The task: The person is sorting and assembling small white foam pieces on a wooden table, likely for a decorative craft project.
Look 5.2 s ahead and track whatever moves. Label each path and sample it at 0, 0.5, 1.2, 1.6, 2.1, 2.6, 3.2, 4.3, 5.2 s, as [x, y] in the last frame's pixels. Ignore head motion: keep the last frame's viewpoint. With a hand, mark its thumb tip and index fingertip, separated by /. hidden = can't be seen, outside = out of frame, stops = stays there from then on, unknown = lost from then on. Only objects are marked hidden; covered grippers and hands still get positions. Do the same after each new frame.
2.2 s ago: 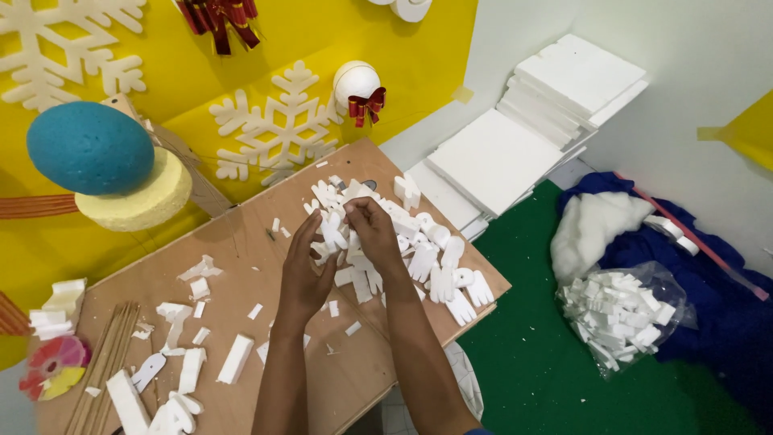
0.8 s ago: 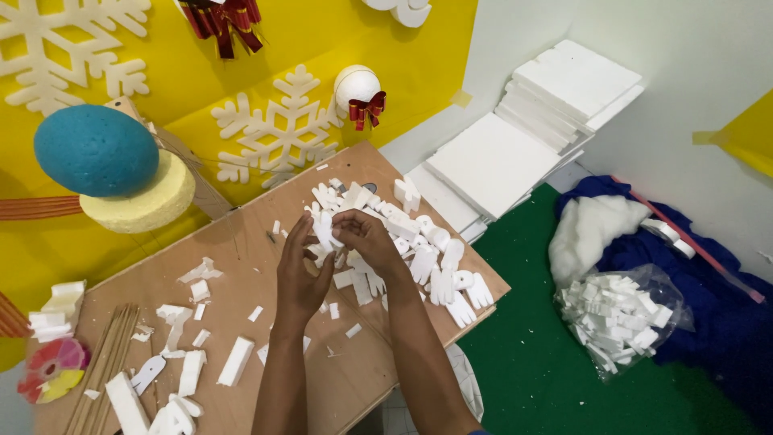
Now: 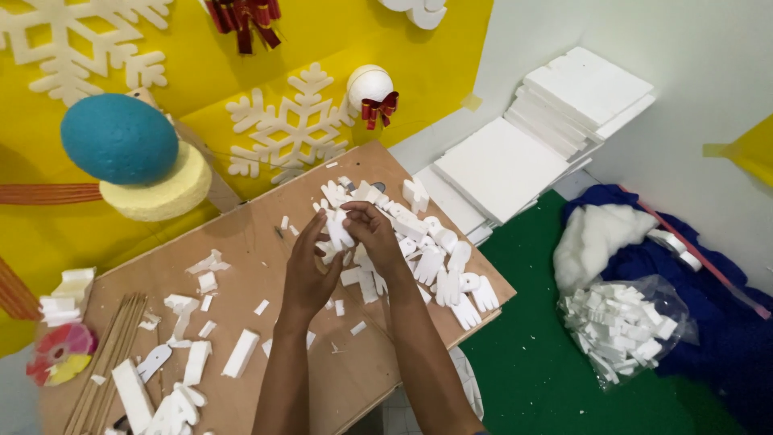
white foam letter K: [338, 230] [324, 250] [314, 259] [328, 254] stops
left hand: [341, 253]/[324, 216] [325, 285]/[310, 253] [253, 375]/[263, 369] [257, 376]/[266, 366] [261, 387]/[263, 375] [269, 402]/[269, 391] outside outside outside
right hand: [343, 221]/[342, 205] [326, 242]/[320, 231] [306, 266]/[304, 251] [337, 252]/[342, 231] [292, 389]/[285, 362] [292, 404]/[283, 384] [267, 423]/[261, 405] [281, 423]/[276, 399] [342, 389]/[331, 353]

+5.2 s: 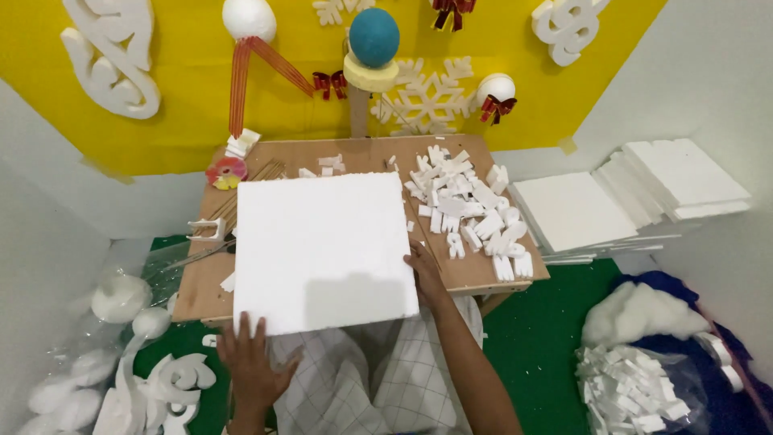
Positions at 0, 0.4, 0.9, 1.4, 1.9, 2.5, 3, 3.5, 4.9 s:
white foam sheet: [324, 251] [332, 194] [339, 271] [309, 269] [158, 202] [199, 179] [255, 223] [248, 212] [243, 227]
left hand: [300, 356]/[258, 319] [215, 301]/[215, 270] [223, 321]/[242, 279] [224, 341]/[217, 295] [186, 312]/[160, 275] [275, 268]/[241, 255] [351, 276]/[332, 271] [295, 268]/[285, 258] [283, 287]/[291, 297]
right hand: [404, 255]/[401, 238] [420, 253]/[422, 230] [422, 262]/[423, 253] [394, 250]/[409, 224] [385, 255]/[380, 245] [382, 261]/[376, 251] [350, 240]/[348, 227] [365, 233]/[363, 223] [476, 188]/[480, 171]

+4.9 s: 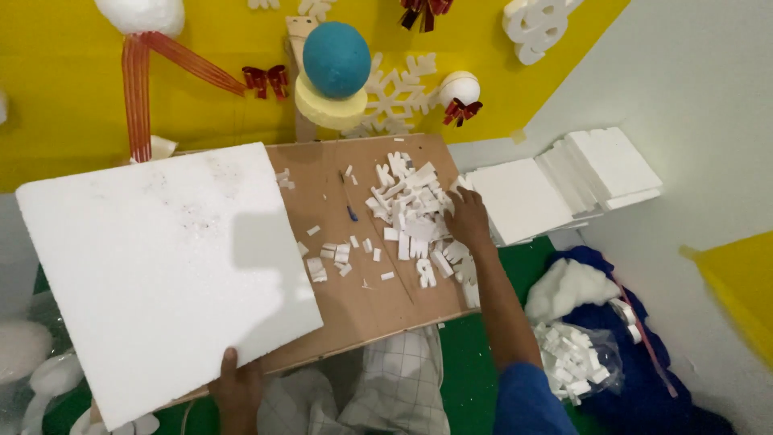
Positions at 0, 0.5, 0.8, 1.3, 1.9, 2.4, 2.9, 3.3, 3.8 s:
white foam sheet: [173, 278] [184, 273] [186, 273] [192, 274] [192, 275] [198, 269] [170, 261] [174, 253] [172, 254]
black utility knife: hidden hidden [442, 205] [438, 201] [448, 200] [433, 233] [359, 268] [370, 261] [365, 269]
left hand: [236, 346]/[247, 351] [241, 350]/[246, 355] [243, 352]/[241, 379] [255, 356]/[243, 352] [254, 357]/[251, 352] [247, 358]/[229, 354] [205, 345]/[192, 323] [208, 343]/[206, 331] [215, 341]/[214, 333]
right hand: [445, 210]/[448, 190] [432, 193]/[425, 183] [462, 213]/[454, 212] [448, 223]/[453, 220] [461, 208]/[466, 210] [440, 257]/[445, 245] [363, 285]/[348, 284] [374, 277]/[360, 282] [370, 278]/[367, 302]

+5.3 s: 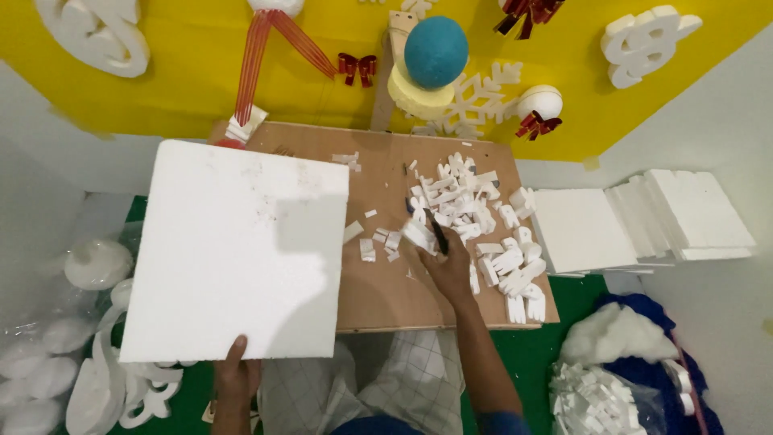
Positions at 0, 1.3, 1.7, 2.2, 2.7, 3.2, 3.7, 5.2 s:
white foam sheet: [239, 251] [286, 303] [323, 294] [335, 313] [335, 312] [334, 308] [339, 305] [329, 302]
black utility knife: [438, 234] [401, 274] [441, 262] [437, 269] [433, 264] [431, 263] [486, 230] [464, 254]
white foam letter M: [418, 233] [347, 240] [347, 240] [347, 240] [361, 219] [357, 211] stops
left hand: [242, 336]/[226, 307] [310, 374]/[292, 359] [149, 368]/[137, 354] [332, 236]/[332, 215] [361, 225]/[357, 204] [363, 225]/[352, 193] [322, 240]/[305, 211] [235, 268]/[236, 258]
right hand: [419, 249]/[432, 227] [370, 295]/[373, 278] [409, 281]/[425, 284] [410, 288]/[427, 290] [408, 282]/[424, 286] [408, 282]/[422, 283] [487, 247]/[487, 249] [404, 189]/[416, 186]

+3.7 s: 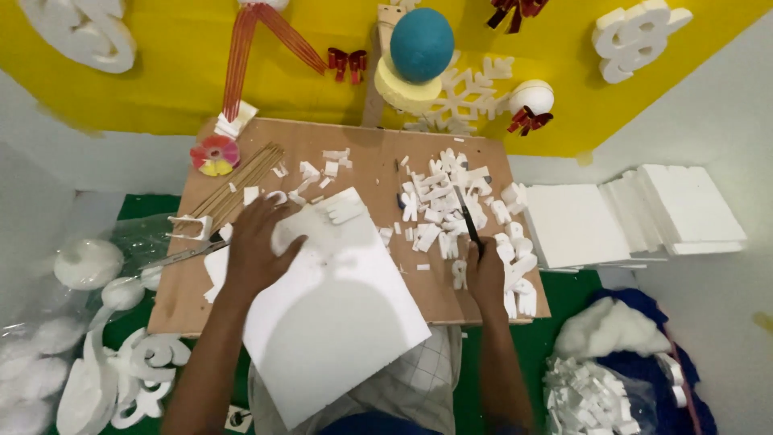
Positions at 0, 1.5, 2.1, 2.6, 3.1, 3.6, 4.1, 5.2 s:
white foam sheet: [324, 302] [316, 299] [313, 307] stops
black utility knife: [471, 225] [452, 250] stops
blue pen: [399, 186] hidden [448, 168] [394, 238] [329, 255] [328, 246] stops
left hand: [306, 237]/[289, 208] [219, 266]/[220, 256] stops
right hand: [474, 243]/[475, 245] [393, 185]/[405, 182] [455, 168]/[454, 165] [403, 231]/[392, 227] [330, 257]/[322, 241] [326, 245]/[319, 232] stops

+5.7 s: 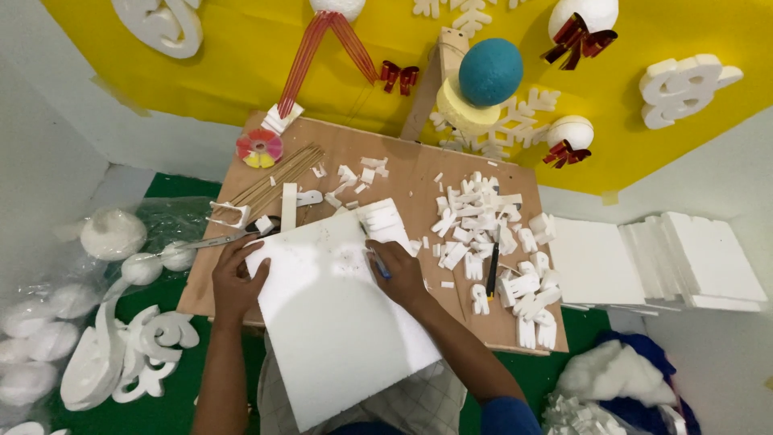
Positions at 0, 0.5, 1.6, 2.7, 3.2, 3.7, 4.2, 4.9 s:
blue pen: [376, 256] [377, 261] [381, 270] [384, 282] [385, 289] [387, 293] [389, 301] [408, 302]
right hand: [371, 256]/[366, 243] [373, 262]/[369, 249] [376, 270]/[371, 258] [379, 286]/[374, 273] [380, 293]/[376, 283] [383, 297]/[378, 287] [385, 305]/[382, 294] [402, 305]/[396, 294]

